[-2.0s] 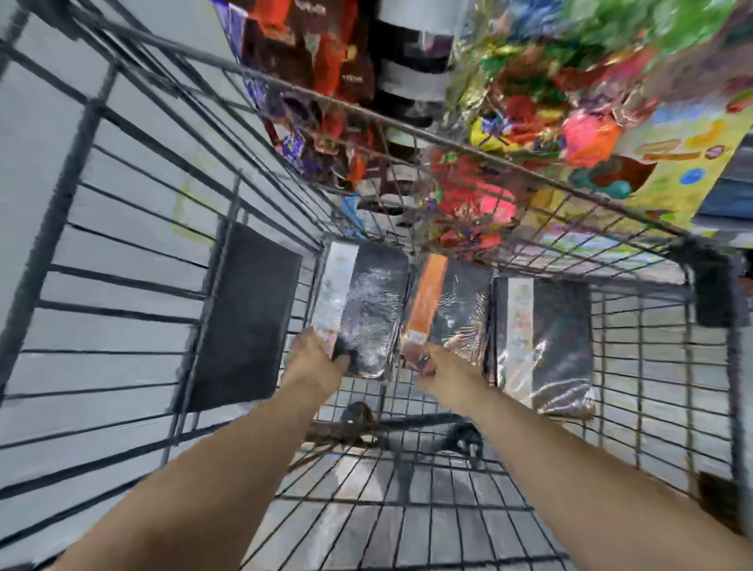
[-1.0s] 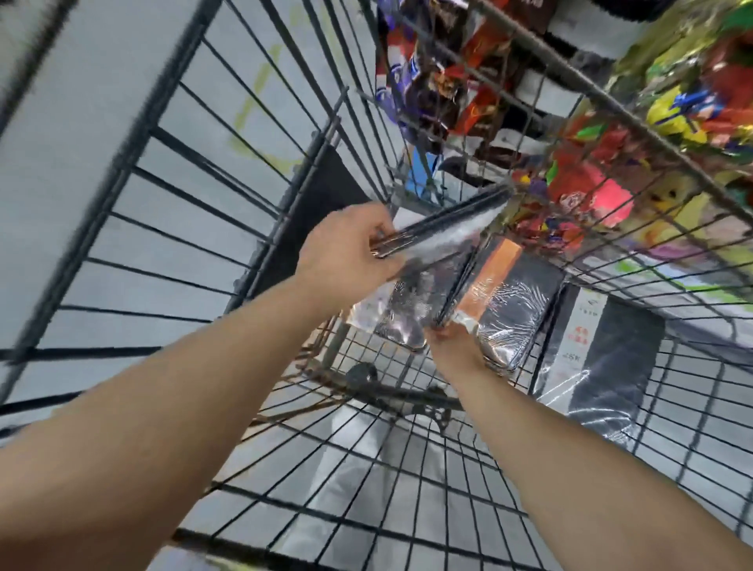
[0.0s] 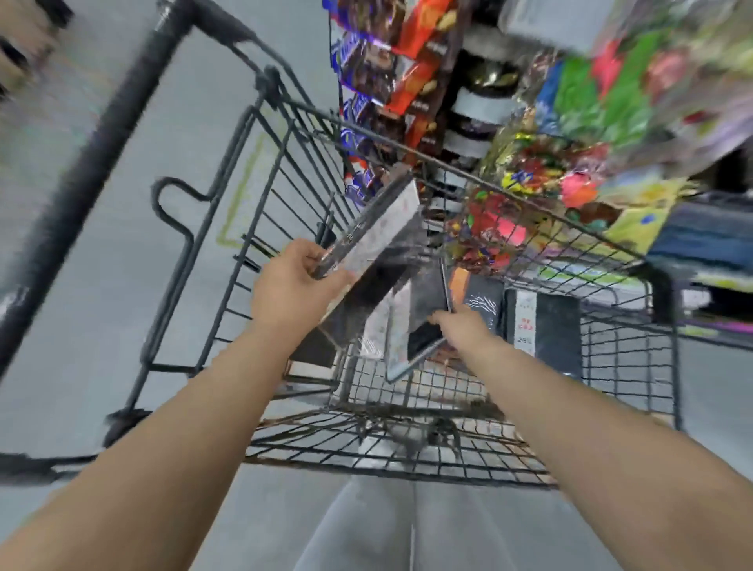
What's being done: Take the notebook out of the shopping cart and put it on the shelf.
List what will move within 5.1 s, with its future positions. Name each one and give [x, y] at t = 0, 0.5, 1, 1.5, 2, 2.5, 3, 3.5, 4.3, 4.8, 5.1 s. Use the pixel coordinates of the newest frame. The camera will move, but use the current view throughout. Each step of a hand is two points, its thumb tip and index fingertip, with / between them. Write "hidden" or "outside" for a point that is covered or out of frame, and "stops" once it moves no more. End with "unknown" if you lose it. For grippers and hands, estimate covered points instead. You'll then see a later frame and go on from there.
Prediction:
black notebook with white marbled band: [371, 259] [545, 271] outside outside outside outside [730, 317] outside outside outside outside
black notebook with white marbled band: [418, 318] [691, 408] outside outside outside outside outside outside hidden hidden hidden
left hand: [352, 267]/[328, 259] [549, 276]/[477, 259] outside outside outside outside outside/[730, 292] outside [724, 222]/[713, 194] [695, 241]/[717, 180] [693, 250]/[719, 183]
right hand: [430, 312]/[436, 312] [675, 375]/[714, 413] outside outside outside outside outside outside outside outside outside

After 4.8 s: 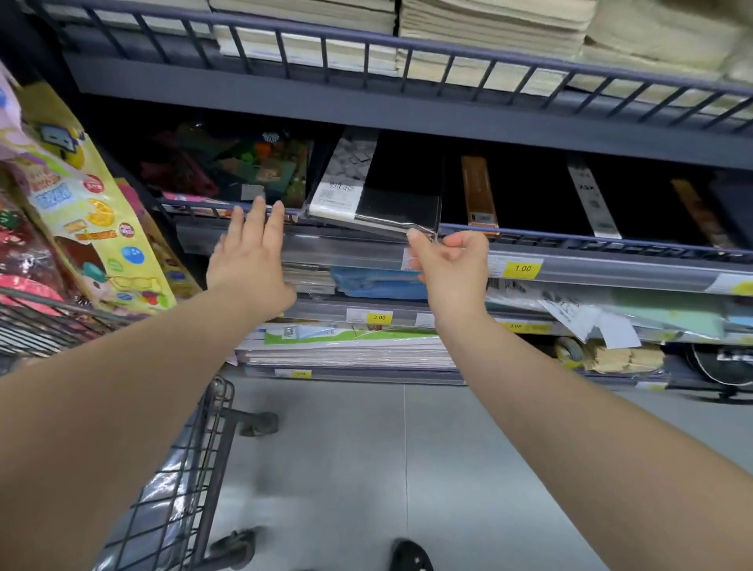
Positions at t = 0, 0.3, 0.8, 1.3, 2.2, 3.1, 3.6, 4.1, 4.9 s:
left hand: [288, 278]/[272, 197] [289, 290]/[273, 200] [248, 372]/[242, 277] outside outside outside outside outside outside
right hand: [413, 231]/[443, 240] [413, 216]/[427, 250] [372, 290]/[403, 282] outside/[204, 467] outside outside outside outside outside

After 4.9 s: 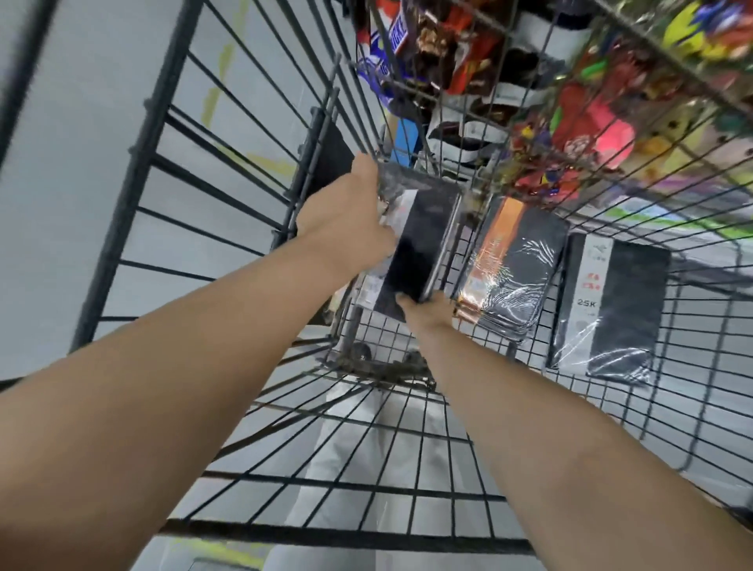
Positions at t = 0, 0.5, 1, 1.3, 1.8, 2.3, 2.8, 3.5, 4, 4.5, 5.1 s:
black notebook with white marbled band: [394, 188] [384, 279] outside outside outside outside outside outside outside outside outside
black notebook with white marbled band: [411, 247] [504, 327] outside hidden outside outside outside outside outside outside hidden
left hand: [387, 217]/[366, 187] [407, 197]/[381, 191] unknown
right hand: [399, 294]/[422, 300] [531, 301]/[541, 318] outside unknown

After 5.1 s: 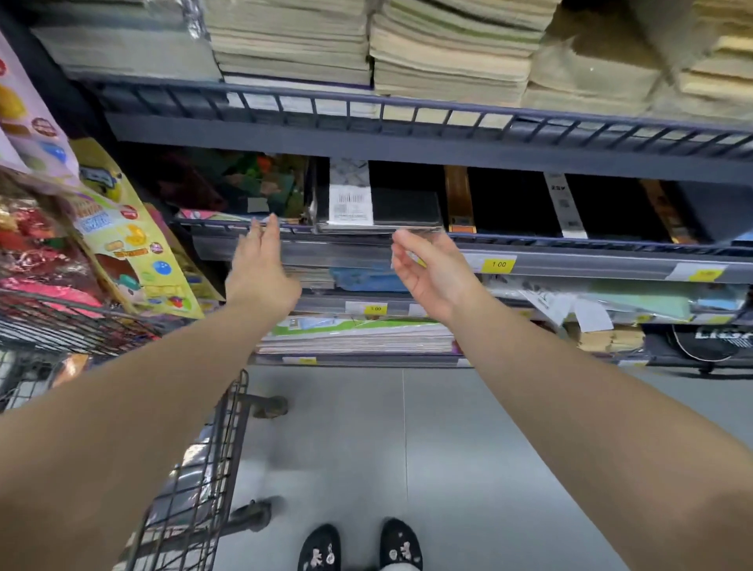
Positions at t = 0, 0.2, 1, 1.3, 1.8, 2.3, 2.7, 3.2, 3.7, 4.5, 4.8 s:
black notebook with orange band: [80, 367] [80, 367] [80, 367] [80, 367] [80, 367] [80, 367] [80, 367] [80, 367] [67, 413] outside outside
black notebook with orange band: hidden hidden hidden hidden hidden hidden hidden hidden hidden [50, 422] outside
left hand: [285, 274]/[267, 213] [304, 270]/[286, 207] [268, 333]/[252, 287] [188, 440]/[158, 367] outside outside outside outside [33, 434]/[31, 436] outside outside
right hand: [397, 230]/[405, 230] [400, 223]/[404, 231] [331, 305]/[347, 291] [269, 414]/[287, 327] outside/[61, 490] outside outside [38, 461]/[79, 422] [63, 482]/[103, 451] [20, 470]/[60, 474] outside/[2, 457]

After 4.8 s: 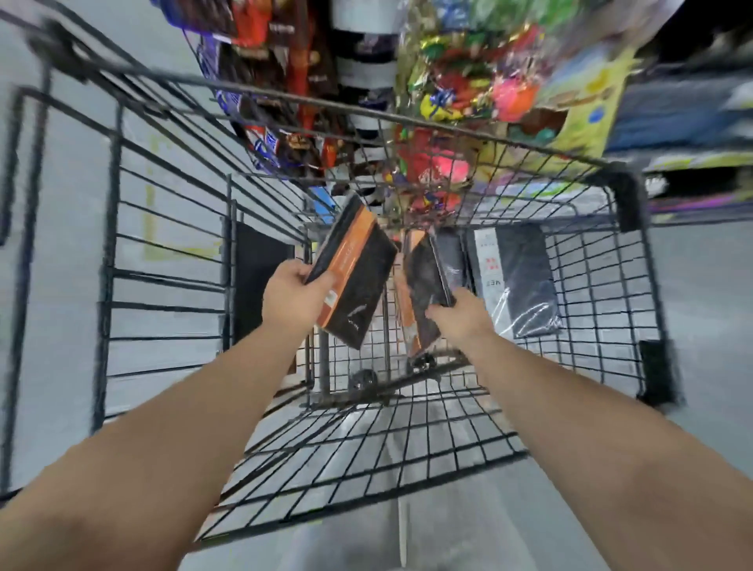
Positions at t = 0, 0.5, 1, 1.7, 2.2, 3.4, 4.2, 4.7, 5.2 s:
black notebook with orange band: [352, 271] [510, 248] outside outside outside outside outside outside outside
black notebook with orange band: [424, 291] [697, 323] outside outside outside outside outside hidden hidden
left hand: [329, 274]/[315, 282] [486, 224]/[445, 245] outside outside outside outside outside outside outside
right hand: [430, 306]/[441, 291] [656, 347]/[667, 338] outside outside outside outside outside outside outside

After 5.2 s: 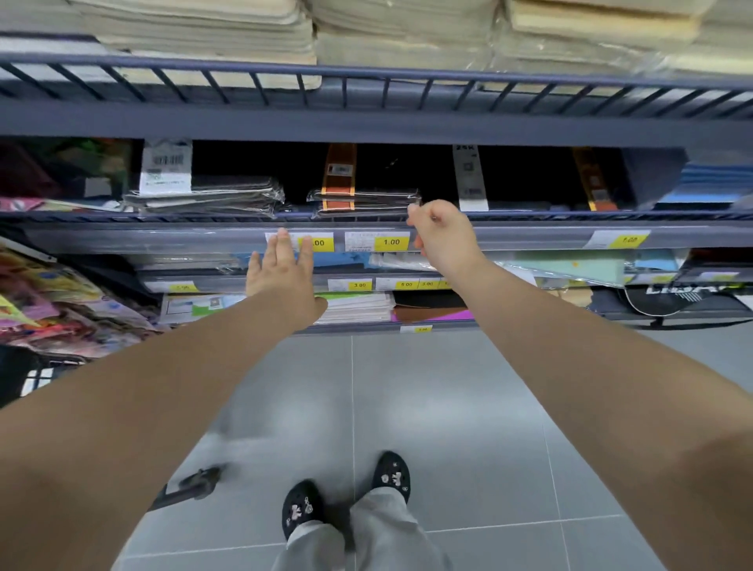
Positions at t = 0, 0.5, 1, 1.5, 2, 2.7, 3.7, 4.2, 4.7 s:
left hand: [323, 294]/[305, 231] [326, 317]/[300, 282] [182, 375]/[126, 314] [48, 485]/outside outside outside outside outside outside
right hand: [413, 203]/[411, 229] [383, 292]/[385, 281] [257, 318]/[256, 256] [161, 358]/[127, 305] outside outside outside outside outside/[22, 461]

